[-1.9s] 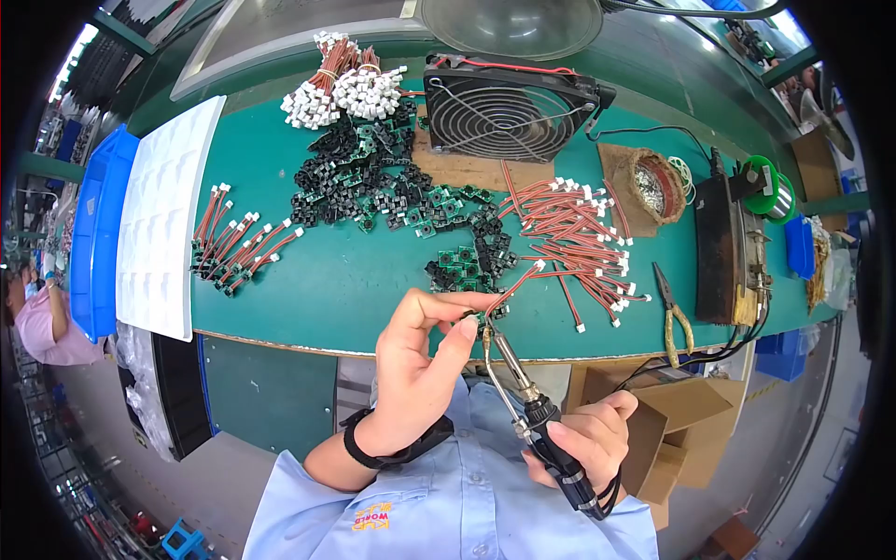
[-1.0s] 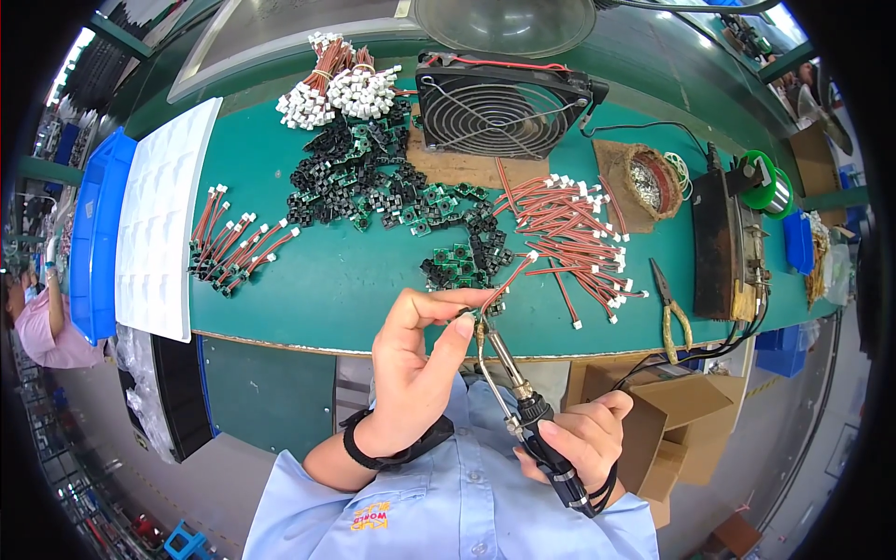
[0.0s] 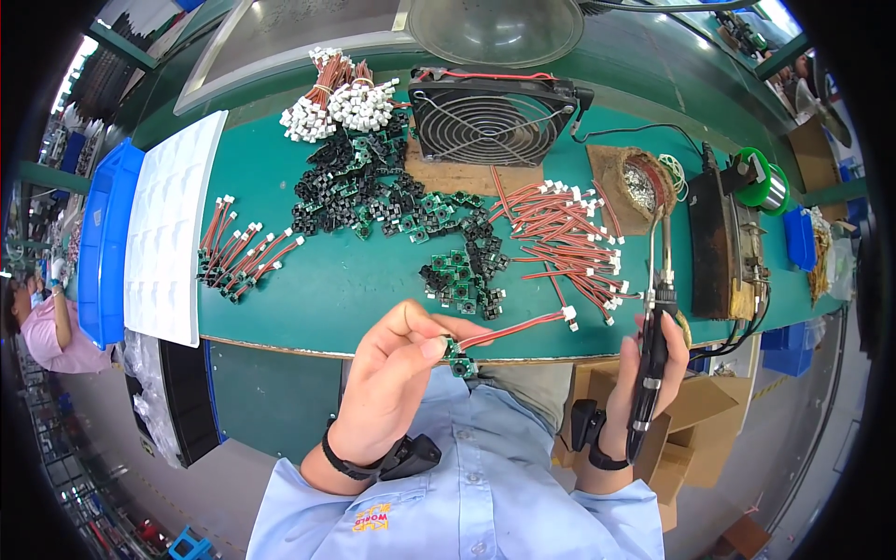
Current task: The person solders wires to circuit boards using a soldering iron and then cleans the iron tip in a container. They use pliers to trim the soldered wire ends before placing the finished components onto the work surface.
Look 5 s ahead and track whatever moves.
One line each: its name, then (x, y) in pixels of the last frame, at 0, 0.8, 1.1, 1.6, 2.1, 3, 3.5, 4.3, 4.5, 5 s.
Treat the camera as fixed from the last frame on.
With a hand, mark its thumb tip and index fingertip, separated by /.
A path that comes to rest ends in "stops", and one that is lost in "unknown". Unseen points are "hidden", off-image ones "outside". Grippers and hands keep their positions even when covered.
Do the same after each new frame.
black soldering iron with solder feed tube: (658, 315) (599, 256) (629, 280) (603, 314) (531, 361) (583, 327) (573, 326) (562, 334) stops
small green circuit board with red lead: (458, 357) (435, 385) (447, 374) (504, 401) (486, 408) (469, 387) (492, 388) stops
red and black wire with white connector: hidden hidden (575, 315) (548, 360) (509, 397) (533, 387) (533, 406) (516, 414) (519, 415) (525, 415)
left hand: (438, 340)/(437, 340) (417, 376)/(416, 368) (448, 373)/(442, 365) (498, 404)/(507, 389) (488, 403)/(493, 396) (466, 399)/(470, 379) (484, 390)/(491, 366) (479, 377)/(507, 362) (479, 380)/(505, 367) (481, 382)/(502, 369)
right hand: (625, 341)/(658, 317) (568, 284)/(577, 267) (566, 320)/(620, 291) (540, 363)/(572, 346) (514, 409)/(514, 397) (535, 391)/(573, 362) (527, 405)/(574, 365) (507, 418)/(557, 381) stops

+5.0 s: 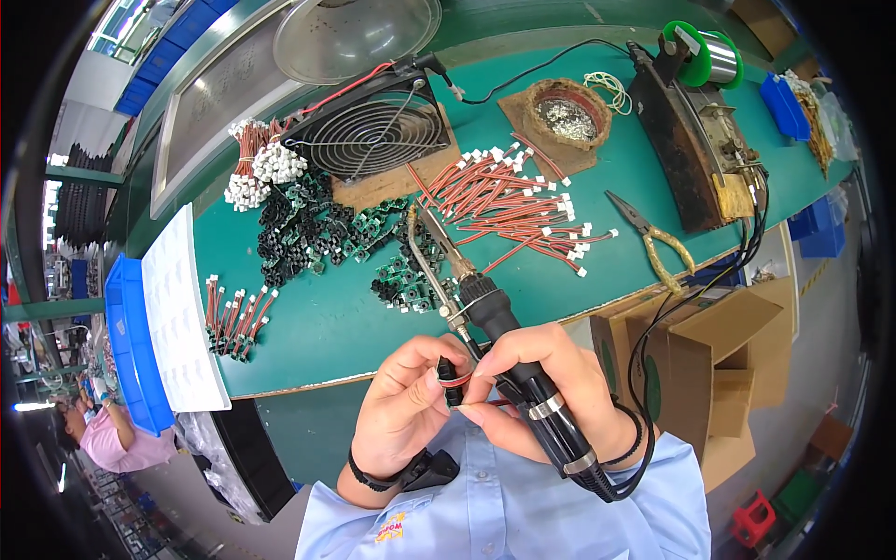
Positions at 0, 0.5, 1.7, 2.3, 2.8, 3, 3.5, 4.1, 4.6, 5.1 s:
black soldering iron with solder feed tube: (491, 312) (488, 313) (489, 308) (500, 300) (553, 262) (601, 285) (529, 389) (532, 393) stops
small green circuit board with red lead: (449, 382) (449, 381) (452, 382) (453, 380) (441, 367) (419, 335) (404, 312) (411, 316) stops
red and black wire with white connector: (472, 405) (473, 405) (482, 401) (492, 394) (498, 357) (480, 308) (446, 270) stops
left hand: (431, 378)/(457, 359) (430, 374)/(454, 360) (433, 382)/(454, 360) (439, 382)/(447, 355) (435, 368)/(437, 358) (411, 339)/(414, 331) (403, 320)/(400, 310) (414, 324)/(404, 320) (417, 326)/(406, 323) (417, 331)/(402, 325)
right hand: (471, 406)/(492, 360) (471, 408)/(488, 359) (475, 407)/(484, 349) (485, 401)/(496, 342) (502, 367)/(528, 305) (537, 391)/(595, 311) (524, 431)/(526, 404) (526, 430)/(530, 401) (530, 424)/(528, 404) (527, 435)/(532, 408)

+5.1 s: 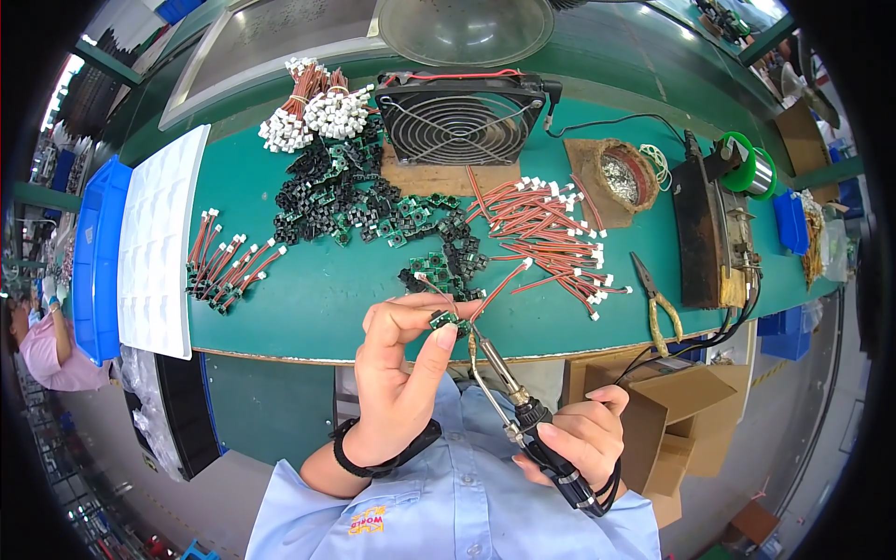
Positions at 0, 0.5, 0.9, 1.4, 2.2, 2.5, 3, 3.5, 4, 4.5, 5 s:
black soldering iron with solder feed tube: (533, 417) (576, 411) (646, 272) (660, 296) (577, 288) (609, 378) (546, 451) (644, 348) (545, 280) (581, 288) (553, 313)
small green circuit board with red lead: (448, 323) (443, 324) (446, 375) (449, 381) (326, 358) (395, 361) (412, 371) (252, 306) (232, 301) stops
red and black wire with white connector: (500, 287) (504, 293) (529, 377) (531, 393) (389, 345) (449, 376) (457, 387) (290, 287) (266, 286) stops
red and black wire with white connector: hidden hidden hidden hidden hidden hidden hidden hidden hidden (535, 322) (515, 371)
left hand: (450, 333)/(437, 323) (442, 331)/(437, 326) (431, 369)/(431, 367) (437, 376)/(434, 371) (324, 363)/(324, 363) (396, 352)/(388, 351) (418, 364)/(409, 362) (248, 303)/(249, 298) (254, 320)/(244, 309) (492, 352)/(485, 330) (498, 376)/(492, 369)
right hand: (515, 452)/(537, 428) (540, 450)/(569, 419) (635, 275)/(658, 242) (634, 310)/(669, 283) (530, 327)/(561, 299) (571, 447)/(631, 390) (539, 491)/(555, 451) (615, 393)/(655, 351) (539, 316)/(533, 301) (531, 331)/(555, 312) (512, 374)/(533, 347)

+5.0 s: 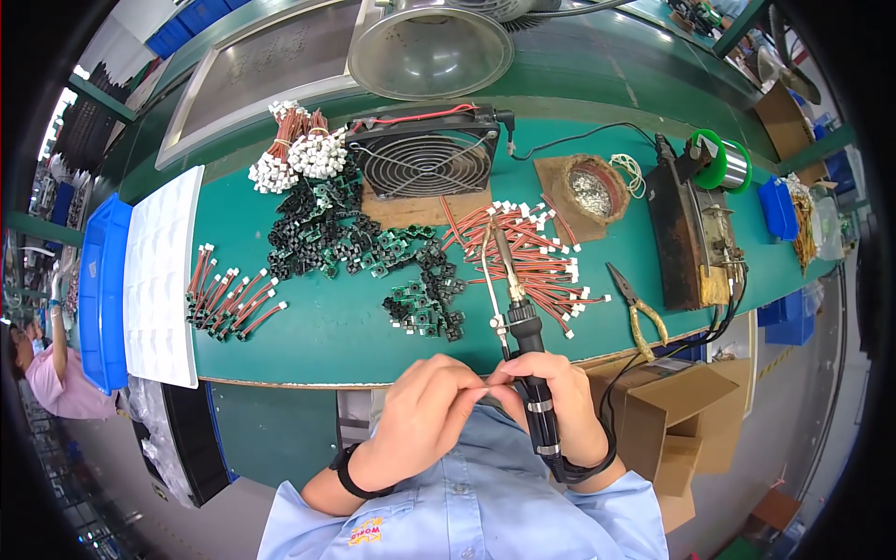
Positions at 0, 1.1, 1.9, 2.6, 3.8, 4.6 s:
black soldering iron with solder feed tube: (526, 329) (557, 319) (523, 335) (517, 346) (512, 339) (590, 318)
small green circuit board: hidden (421, 349) (460, 410) (459, 413) (466, 407) (459, 400)
red and black wire with white connector: (494, 385) (521, 377) (479, 413) (482, 421) (490, 413) (508, 376)
left hand: (479, 391)/(472, 385) (420, 357)/(418, 340) (447, 407)/(463, 386) (445, 410)/(463, 393) (457, 419)/(465, 397) (448, 394)/(446, 386)
right hand: (493, 388)/(506, 362) (511, 381)/(548, 353) (477, 416)/(513, 383) (472, 423)/(509, 393) (483, 423)/(502, 388) (517, 422)/(561, 351)

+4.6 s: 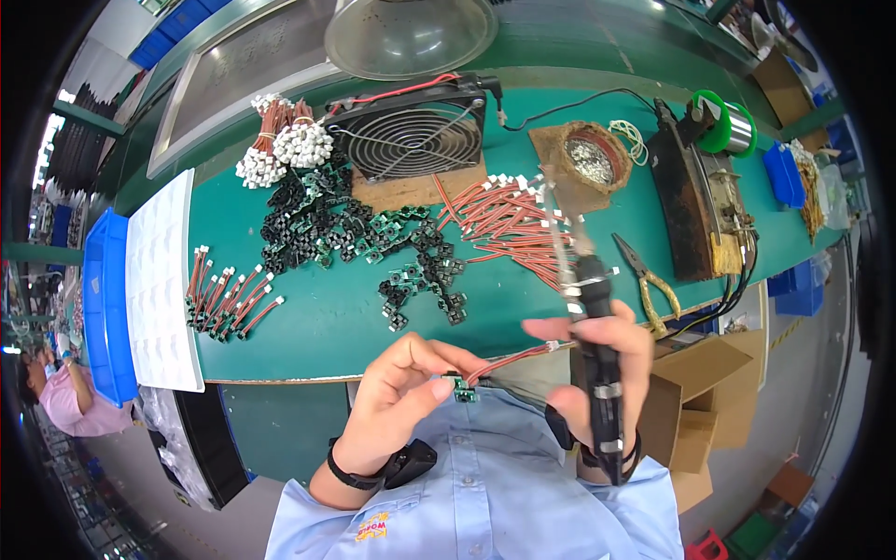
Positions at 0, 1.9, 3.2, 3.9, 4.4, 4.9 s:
black soldering iron with solder feed tube: (594, 294) (525, 409) (623, 260) (555, 232) (550, 233) (581, 230)
small green circuit board: (461, 388) (438, 331) (409, 371) (388, 358) stops
red and black wire with white connector: (510, 360) (463, 287) (461, 326) (420, 313) (422, 320) (407, 320)
left hand: (449, 383)/(446, 374) (436, 338)/(425, 334) (395, 370)/(397, 361) (372, 356)/(365, 351) (382, 357)/(378, 358) (384, 363)/(381, 355)
right hand: (522, 409)/(565, 330) (518, 441)/(522, 421) (602, 263)/(619, 229) (545, 279)/(540, 256) (550, 278)/(541, 258) (580, 253)/(573, 239)

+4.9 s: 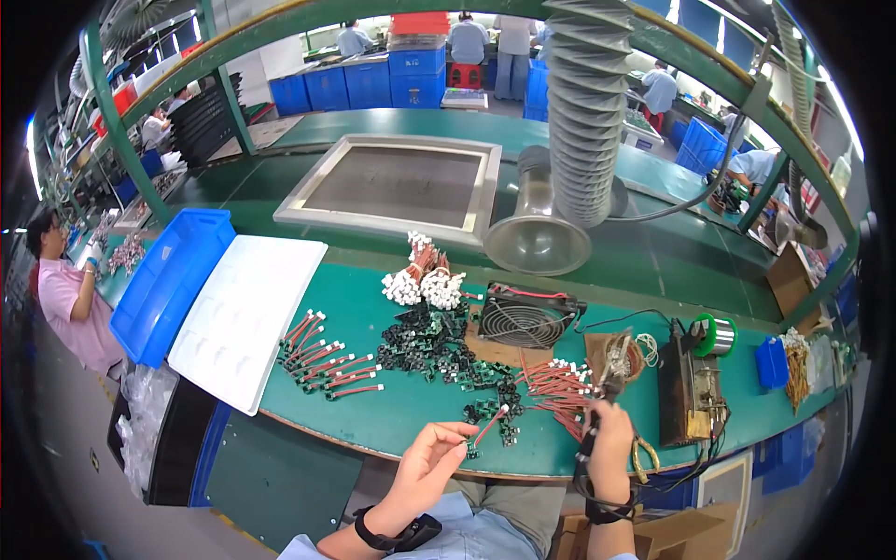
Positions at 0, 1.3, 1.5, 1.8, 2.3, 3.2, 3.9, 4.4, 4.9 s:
black soldering iron with solder feed tube: (603, 399) (573, 433) (567, 437) (551, 440) (551, 439) (550, 438) (550, 436) (574, 428) (561, 498)
small green circuit board: (469, 449) (518, 472) (515, 469) (511, 474) (508, 472) (509, 474) (511, 476) (514, 473) (496, 428)
red and black wire with white connector: (489, 426) (539, 464) (536, 462) (526, 469) (522, 469) (522, 471) (525, 472) (538, 453) (503, 408)
red and black wire with white connector: hidden (542, 479) (537, 483) (526, 487) (526, 483) (528, 483) (531, 483) (545, 478) (534, 414)
left hand: (461, 449)/(462, 444) (513, 472)/(514, 463) (506, 461)/(518, 458) (502, 461)/(517, 466) (500, 464)/(513, 463) (503, 463)/(515, 468) (505, 464)/(513, 469) (508, 472)/(509, 467) (492, 432)/(489, 425)
right hand: (598, 415)/(597, 403) (536, 486)/(571, 453) (529, 489)/(564, 456) (518, 491)/(552, 463) (518, 490)/(551, 462) (520, 490)/(553, 458) (523, 492)/(553, 457) (535, 483)/(561, 448) (531, 528)/(568, 490)

